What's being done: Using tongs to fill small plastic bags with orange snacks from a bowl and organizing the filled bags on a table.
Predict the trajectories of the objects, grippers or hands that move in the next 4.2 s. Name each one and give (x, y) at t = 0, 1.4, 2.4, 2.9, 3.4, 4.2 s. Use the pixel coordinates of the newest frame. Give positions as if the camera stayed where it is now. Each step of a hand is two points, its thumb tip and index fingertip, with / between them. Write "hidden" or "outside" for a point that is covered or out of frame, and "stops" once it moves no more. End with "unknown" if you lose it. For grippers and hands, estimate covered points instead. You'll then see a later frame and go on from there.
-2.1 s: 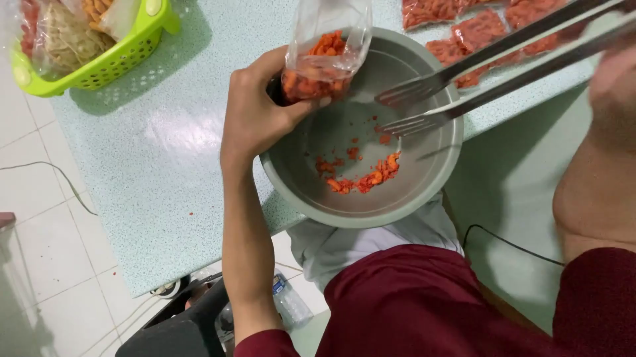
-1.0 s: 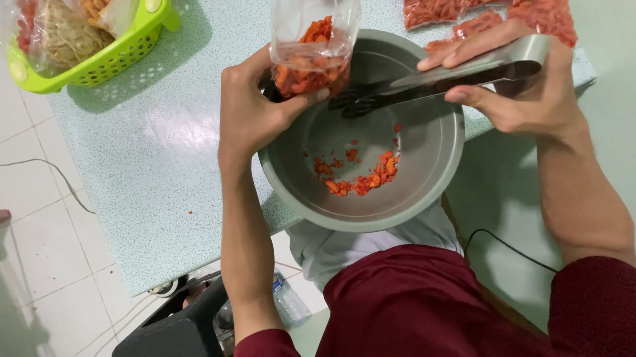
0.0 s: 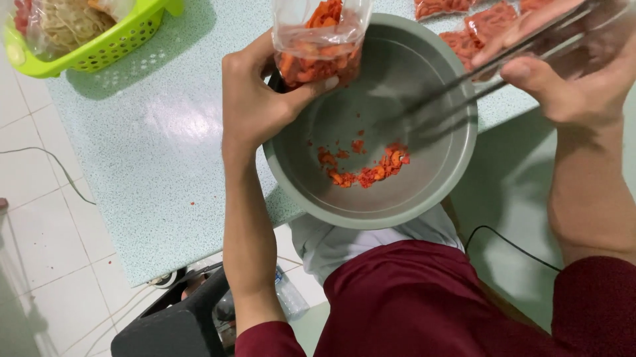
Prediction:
left hand: (333, 81)/(316, 48) (334, 78)/(318, 46) (331, 77)/(309, 31) (330, 76)/(306, 31) (330, 72)/(302, 29) (325, 67)/(301, 37)
right hand: (492, 59)/(515, 39) (438, 119)/(467, 108) (461, 128)/(486, 91) (431, 158)/(442, 116) outside (440, 57)/(469, 38)

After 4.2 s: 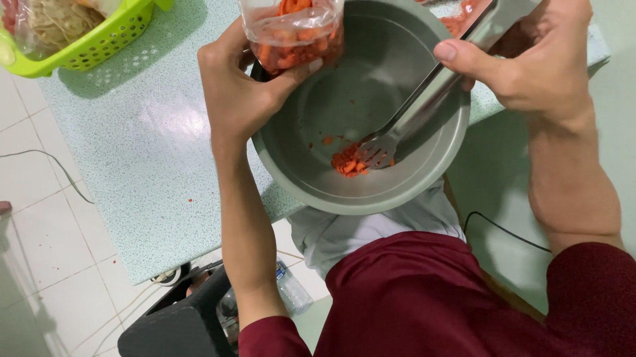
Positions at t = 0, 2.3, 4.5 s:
left hand: (318, 59)/(293, 28) (319, 69)/(301, 38) (317, 74)/(304, 31)

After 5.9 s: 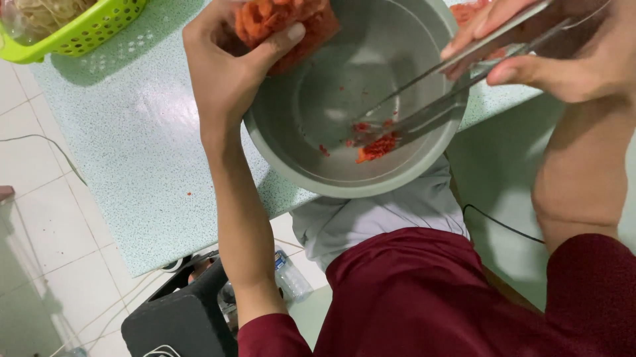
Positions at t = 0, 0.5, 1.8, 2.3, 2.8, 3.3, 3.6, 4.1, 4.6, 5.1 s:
left hand: (297, 28)/(266, 29) (298, 34)/(260, 41) (303, 38)/(255, 58) (300, 37)/(256, 50) (301, 38)/(259, 45) (300, 40)/(261, 45) (307, 41)/(270, 35) (308, 41)/(267, 47) (309, 42)/(280, 23) (300, 41)/(263, 36)
right hand: (479, 88)/(472, 41) (446, 128)/(448, 71) (480, 108)/(501, 58) (476, 74)/(497, 34) (493, 61)/(502, 26) (508, 40)/(528, 8) (433, 109)/(445, 61) (430, 129)/(423, 86) (441, 131)/(432, 85) (490, 35)/(531, 19)

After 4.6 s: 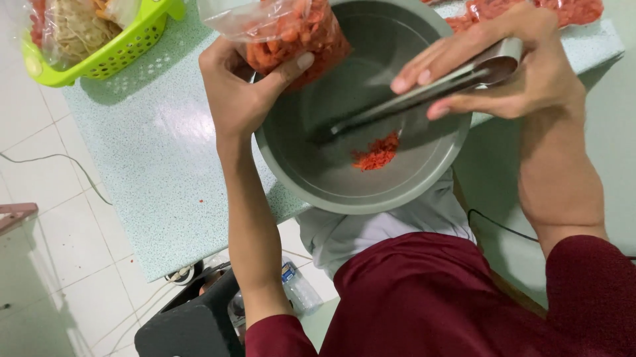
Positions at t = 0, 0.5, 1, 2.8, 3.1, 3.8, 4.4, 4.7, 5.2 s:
left hand: (307, 58)/(280, 43) (299, 58)/(266, 55) (297, 53)/(268, 34) (311, 73)/(297, 45) (297, 60)/(278, 34) (294, 54)/(262, 25) (289, 53)/(259, 24) stops
right hand: (429, 132)/(418, 90) (472, 44)/(508, 28) (429, 19)/(453, 47) unknown

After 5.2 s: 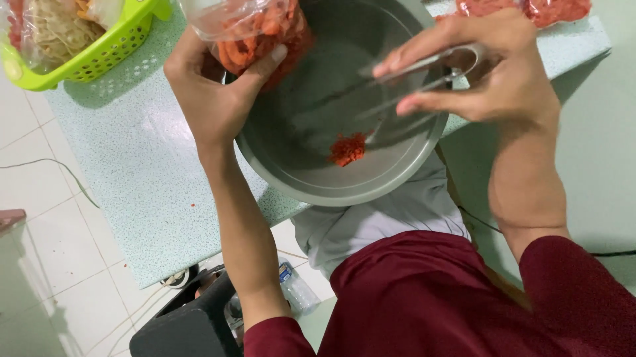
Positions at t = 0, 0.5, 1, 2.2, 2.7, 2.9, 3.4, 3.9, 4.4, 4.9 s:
left hand: (282, 46)/(250, 19) (268, 34)/(243, 28) (270, 33)/(239, 33) (301, 79)/(283, 53) (302, 77)/(286, 49) (285, 62)/(266, 30) (266, 40)/(244, 24) (271, 42)/(246, 27) (273, 42)/(245, 33) (276, 48)/(247, 42)
right hand: (399, 108)/(406, 57) outside/(488, 14) (410, 31)/(432, 42) unknown

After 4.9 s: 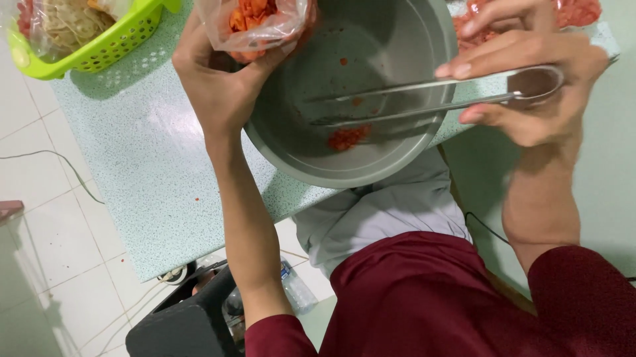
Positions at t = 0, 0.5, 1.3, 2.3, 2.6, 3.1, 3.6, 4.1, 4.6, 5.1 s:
left hand: (288, 40)/(259, 34) (291, 40)/(259, 17) (292, 41)/(263, 15) (303, 56)/(286, 24) (302, 62)/(287, 39) (297, 54)/(282, 28) (294, 49)/(279, 22) (290, 42)/(275, 17) stops
right hand: (449, 125)/(451, 80) (419, 137)/(416, 103) (466, 82)/(475, 45) (459, 73)/(464, 42) (453, 40)/(463, 15) (470, 21)/outside (466, 23)/outside (479, 32)/(491, 5) (463, 68)/(468, 35) (414, 132)/(407, 100)

